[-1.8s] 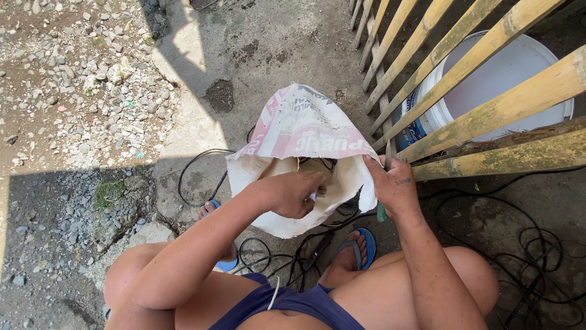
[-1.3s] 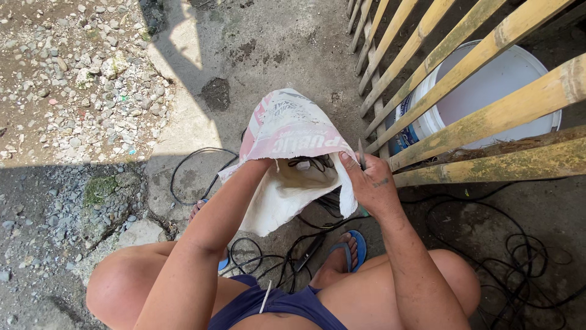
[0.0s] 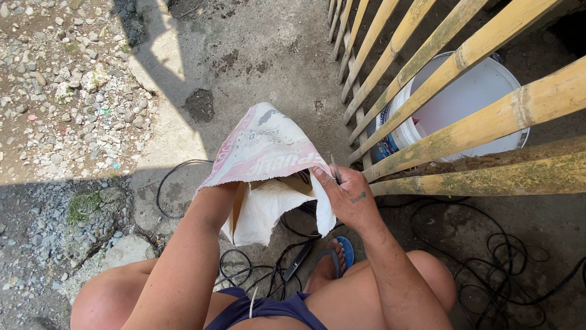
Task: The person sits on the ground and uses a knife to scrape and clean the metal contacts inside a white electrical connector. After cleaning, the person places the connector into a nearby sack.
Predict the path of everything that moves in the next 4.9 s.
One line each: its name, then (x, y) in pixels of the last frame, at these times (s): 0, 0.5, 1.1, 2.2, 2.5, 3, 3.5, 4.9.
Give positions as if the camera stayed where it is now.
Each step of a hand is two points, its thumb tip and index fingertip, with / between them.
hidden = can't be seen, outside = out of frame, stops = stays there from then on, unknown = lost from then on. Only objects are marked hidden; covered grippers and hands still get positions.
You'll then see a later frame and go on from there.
white and pink printed sack: (270, 170) (268, 170) (294, 156) (307, 163) (307, 163) (285, 185) (283, 159) (279, 122)
green-handled knife: (336, 178) (346, 189) (365, 188) (356, 229) (326, 235) (278, 262) (271, 246) (271, 246)
white plug with cord: hidden hidden (286, 161) (273, 197) stops
left hand: (270, 139)/(266, 133) (286, 142)/(281, 137) (227, 167)/(232, 166) (300, 186)/(285, 156) (274, 155)/(275, 156) (243, 174)/(234, 181) (250, 187)/(238, 196) (226, 110)/(223, 127)
right hand: (316, 171)/(314, 179) (330, 162)/(324, 173) (357, 184)/(360, 184) (339, 203)/(337, 200) (310, 229)/(303, 220) (283, 268)/(285, 266) (275, 130)/(277, 124) (279, 90)/(283, 77)

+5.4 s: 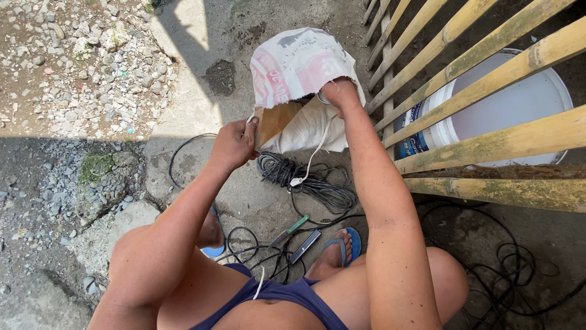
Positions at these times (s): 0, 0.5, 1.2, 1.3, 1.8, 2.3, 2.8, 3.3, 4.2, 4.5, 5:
white and pink printed sack: (302, 90) (297, 114) (292, 140) stops
round white lamp socket with cord: (324, 95) (342, 140) (367, 249) (361, 248) (338, 247) (343, 237) (321, 246) (322, 260) (333, 247) (325, 248) (344, 258)
left hand: (258, 117)/(257, 139) (260, 139)/(250, 147) (311, 235)/(321, 225) (311, 229)/(315, 222) (321, 232)/(320, 238) (319, 212)/(327, 220) (319, 216)/(326, 208) (317, 197)/(322, 187) (308, 189)/(314, 181) (308, 180)/(318, 176) (331, 281)/(339, 278)
right hand: (317, 81)/(324, 73) (332, 143)/(335, 125) (356, 264)/(351, 249) (357, 249)/(352, 241) (345, 233)/(338, 231) (347, 244)/(340, 238) (329, 244)/(323, 239) (324, 247)/(318, 242) (330, 240)/(326, 233) (325, 247)/(322, 247) (334, 225)/(326, 220)

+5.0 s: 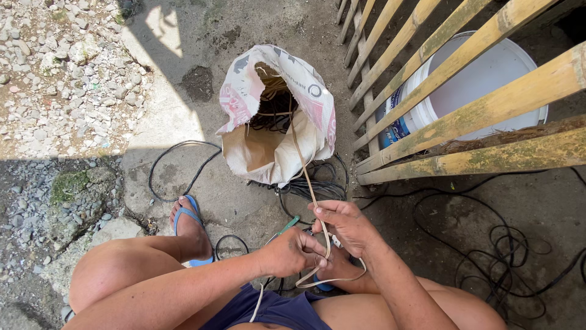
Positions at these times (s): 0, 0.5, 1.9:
round white lamp socket with cord: (333, 240) (321, 225) (327, 231)
left hand: (322, 264)/(330, 262) (277, 151)/(285, 145) (309, 230)/(318, 228)
right hand: (320, 207)/(312, 205) (299, 248)/(295, 248) (326, 196)/(313, 196)

